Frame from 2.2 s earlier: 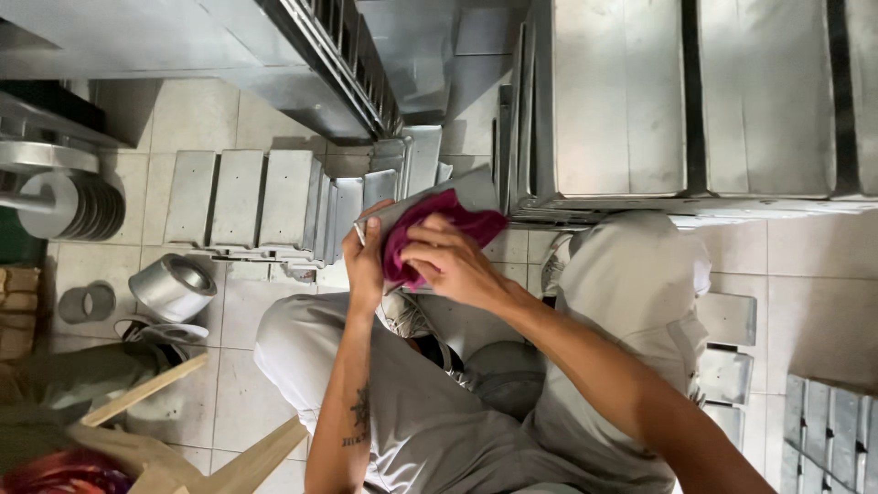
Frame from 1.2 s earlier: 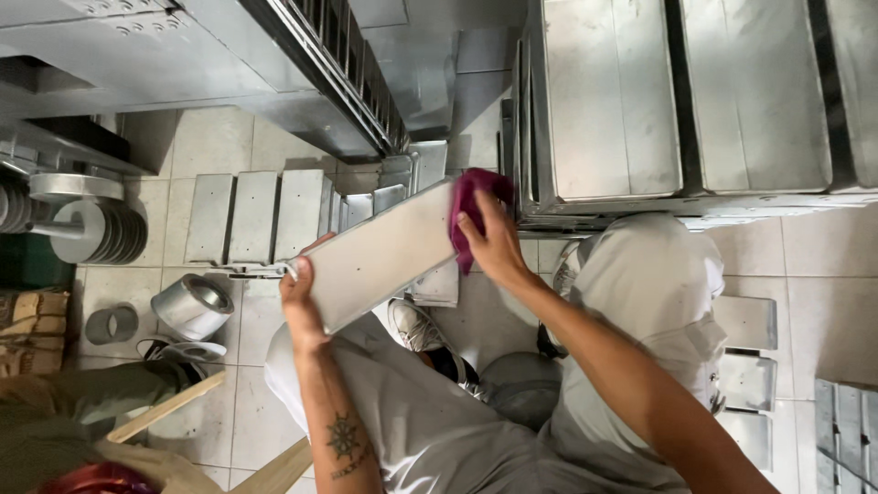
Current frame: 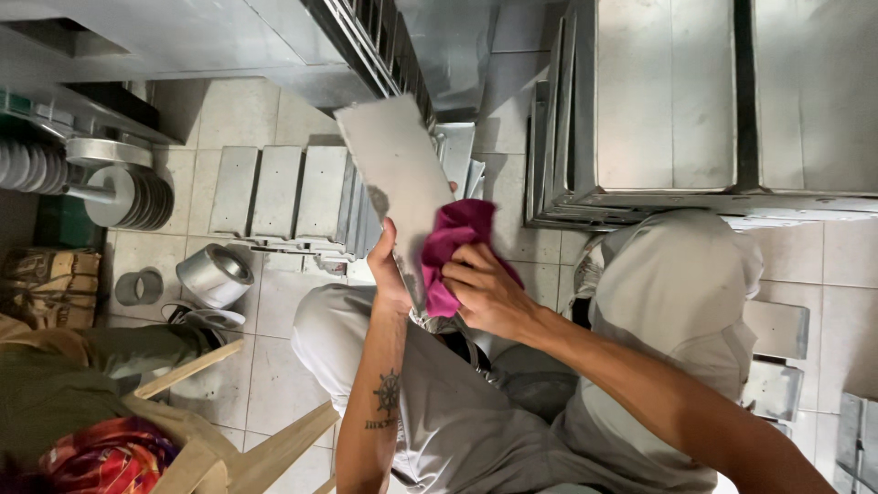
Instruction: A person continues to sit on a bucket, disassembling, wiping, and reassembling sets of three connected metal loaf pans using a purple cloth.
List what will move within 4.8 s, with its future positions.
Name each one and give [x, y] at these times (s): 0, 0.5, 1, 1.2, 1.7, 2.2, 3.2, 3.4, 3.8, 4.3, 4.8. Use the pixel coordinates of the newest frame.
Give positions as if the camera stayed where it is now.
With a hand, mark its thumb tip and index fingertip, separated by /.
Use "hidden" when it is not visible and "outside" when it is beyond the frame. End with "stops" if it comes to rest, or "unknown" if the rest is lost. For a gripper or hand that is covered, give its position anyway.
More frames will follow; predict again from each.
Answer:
flat metal loaf pan lid: [406, 189] [388, 188] [367, 196] [377, 199] [445, 280] [469, 313] [409, 210] [426, 239] [404, 231] [442, 160] [459, 270]
purple cloth: [453, 247] [441, 269] [448, 258] [474, 239] [454, 201] [459, 211] [456, 213] [460, 244] [466, 275] [445, 267] [477, 216]
left hand: [390, 229]/[426, 214] [399, 224]/[406, 195] [366, 231]/[404, 200] [368, 227]/[415, 212] [398, 243]/[450, 232] [401, 236]/[460, 225] [382, 224]/[423, 214] [407, 224]/[408, 222] [362, 202]/[335, 197] [416, 222]/[451, 216] [455, 214]/[488, 218]
right hand: [449, 298]/[449, 300] [446, 312]/[448, 317] [459, 279]/[464, 282] [492, 241]/[493, 245] [446, 255]/[445, 250] [449, 264]/[441, 243] [448, 278]/[430, 250] [461, 257]/[447, 220] [452, 278]/[448, 264] [450, 264]/[434, 244] [468, 238]/[448, 213]

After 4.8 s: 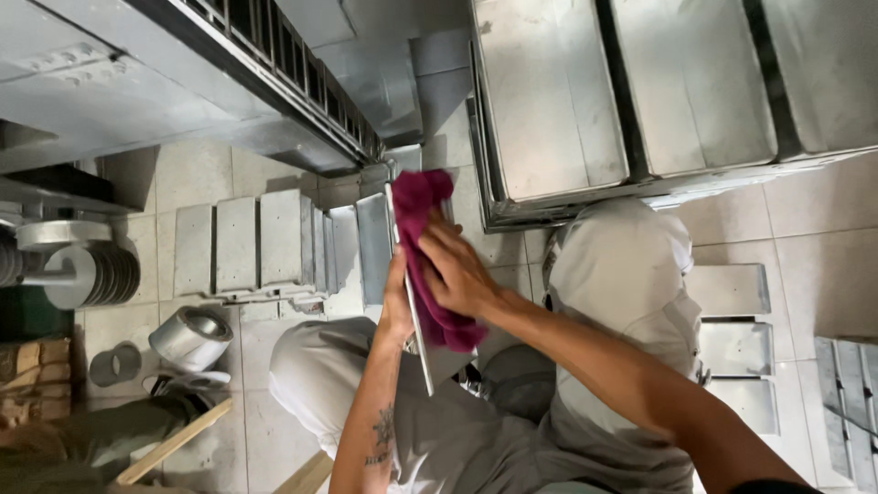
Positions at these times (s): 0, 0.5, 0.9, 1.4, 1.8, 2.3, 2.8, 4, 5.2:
flat metal loaf pan lid: [416, 295] [419, 287] [352, 247] [337, 255] [356, 251] [387, 224] [383, 259] [395, 296] [416, 294]
purple cloth: [423, 240] [431, 239] [391, 290] [413, 301] [405, 285] [410, 274] [431, 234] [405, 262] [406, 231]
left hand: [401, 243]/[436, 240] [391, 259]/[422, 246] [330, 261]/[358, 231] [305, 270]/[321, 228] [332, 267]/[358, 230] [382, 255]/[406, 236] [335, 251]/[361, 244] [365, 243]/[372, 223] [350, 236]/[397, 227]
right hand: [419, 263]/[393, 243] [438, 250]/[434, 241] [401, 324]/[390, 314] [418, 298]/[404, 289] [417, 296]/[410, 292] [422, 279]/[419, 271] [429, 249]/[424, 249] [406, 296]/[403, 303] [417, 272]/[421, 282]

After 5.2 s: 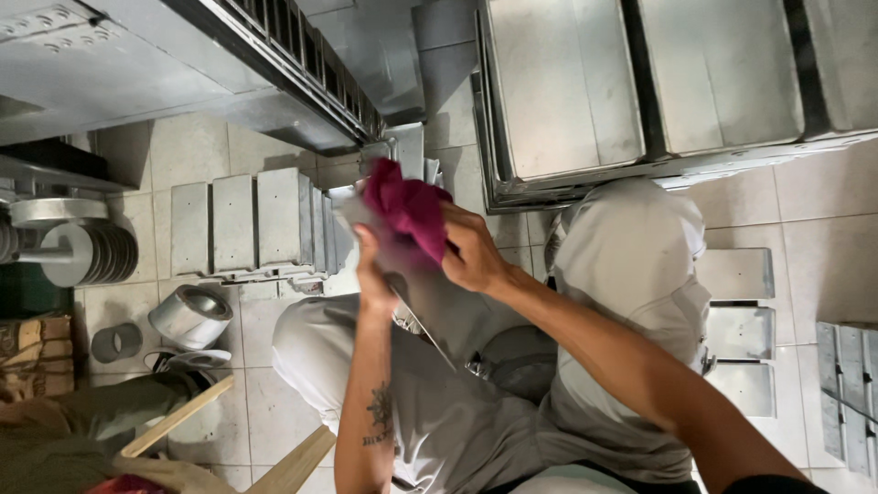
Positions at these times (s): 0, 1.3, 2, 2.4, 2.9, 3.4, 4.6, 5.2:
flat metal loaf pan lid: [418, 274] [350, 175] [323, 176] [342, 177] [340, 177] [379, 192] [410, 291] [348, 226]
purple cloth: [409, 209] [405, 257] [429, 216] [400, 265] [424, 247] [437, 240] [415, 220] [407, 260]
left hand: [351, 214]/[399, 204] [370, 228]/[402, 208] [321, 238]/[352, 210] [340, 238]/[378, 205] [351, 237]/[378, 218] [396, 256]/[385, 238] [372, 236]/[409, 220] [307, 242]/[360, 199]
right hand: [419, 251]/[424, 262] [410, 293]/[412, 296] [426, 251]/[430, 251] [405, 288]/[406, 287] [420, 268]/[416, 255] [423, 243]/[426, 227] [428, 261]/[405, 242] [412, 309]/[411, 312]

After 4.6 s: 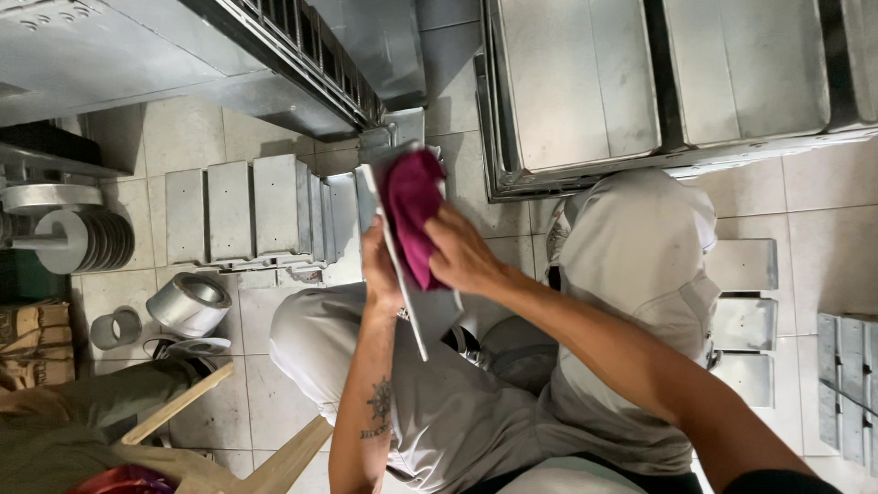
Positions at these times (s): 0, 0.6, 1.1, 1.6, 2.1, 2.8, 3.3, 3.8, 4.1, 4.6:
flat metal loaf pan lid: [409, 281] [345, 215] [319, 229] [345, 212] [441, 282] [434, 296] [437, 281] [345, 217] [357, 197] [308, 229]
purple cloth: [414, 209] [406, 251] [410, 268] [389, 235] [427, 178] [415, 204] [427, 193] [411, 262] [396, 230] [426, 209]
left hand: [371, 225]/[409, 208] [303, 232]/[358, 187] [250, 253]/[297, 189] [311, 239]/[358, 180] [420, 213]/[433, 193] [391, 221]/[434, 212] [410, 229]/[423, 211] [309, 230]/[348, 189] [342, 223]/[373, 187] [243, 239]/[280, 192]
right hand: [427, 251]/[404, 231] [411, 300]/[410, 303] [412, 310]/[412, 308] [403, 275]/[386, 260] [428, 237]/[407, 217] [422, 249]/[401, 229] [434, 232]/[423, 220] [410, 296]/[407, 289] [409, 272]/[392, 251] [441, 228]/[433, 213]

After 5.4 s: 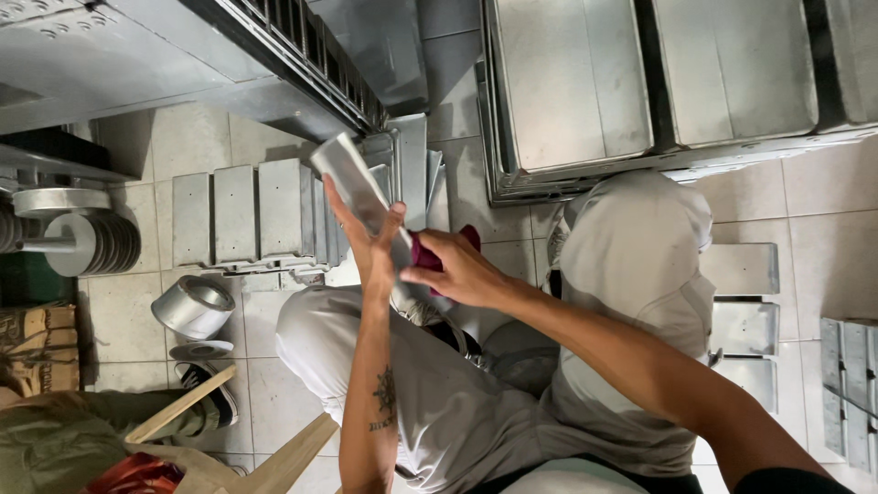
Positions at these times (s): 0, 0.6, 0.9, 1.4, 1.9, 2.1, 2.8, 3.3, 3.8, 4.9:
flat metal loaf pan lid: [373, 213] [340, 236] [339, 235] [338, 239] [369, 209] [410, 284] [425, 289] [444, 306] [407, 230] [393, 218]
purple cloth: [431, 255] [433, 205] [437, 209] [442, 193] [397, 268] [393, 196] [411, 190] [413, 194] [445, 211] [436, 243]
left hand: [402, 204]/[318, 180] [320, 219]/[294, 204] [317, 220]/[295, 202] [317, 222]/[299, 201] [339, 229]/[372, 189] [361, 228]/[391, 196] [387, 254]/[417, 235] [399, 246]/[416, 221] [373, 228]/[382, 230] [439, 269]/[436, 251]
right hand: [405, 281]/[422, 275] [428, 226]/[449, 243] [441, 226]/[460, 232] [435, 204]/[449, 241] [421, 293]/[406, 302] [410, 264]/[402, 260] [428, 232]/[404, 225] [407, 259]/[394, 207] [442, 229]/[441, 234] [429, 265]/[414, 239]

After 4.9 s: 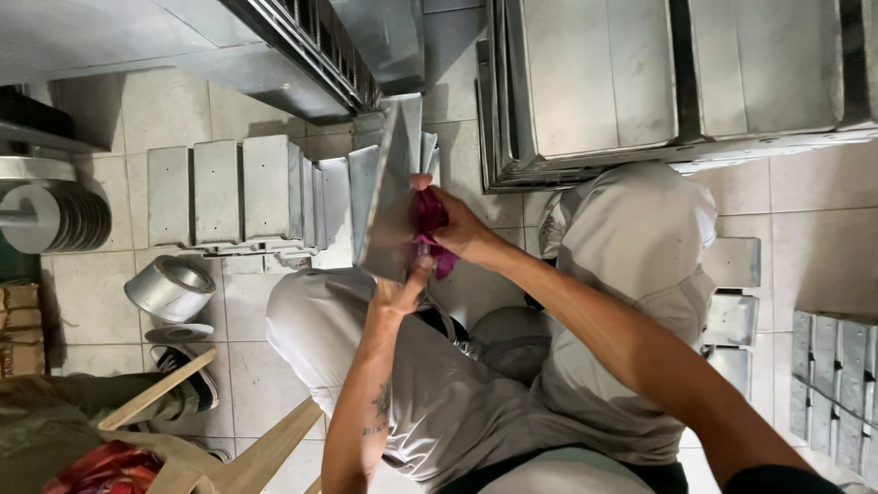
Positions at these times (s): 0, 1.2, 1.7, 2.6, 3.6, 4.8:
flat metal loaf pan lid: [390, 199] [275, 223] [396, 315] [566, 326] [598, 276] [612, 48]
purple cloth: [432, 226] [457, 295] [475, 234] hidden [678, 425] [693, 257]
left hand: [436, 253]/[434, 234] [325, 250]/[328, 239] [321, 277]/[367, 219] [516, 282]/[527, 234] [518, 208]/[508, 183] [614, 240]/[622, 173]
right hand: [425, 249]/[410, 221] [417, 265]/[408, 240] [448, 213]/[434, 187] [608, 419]/[630, 422] [648, 339]/[692, 378] [648, 228]/[695, 210]

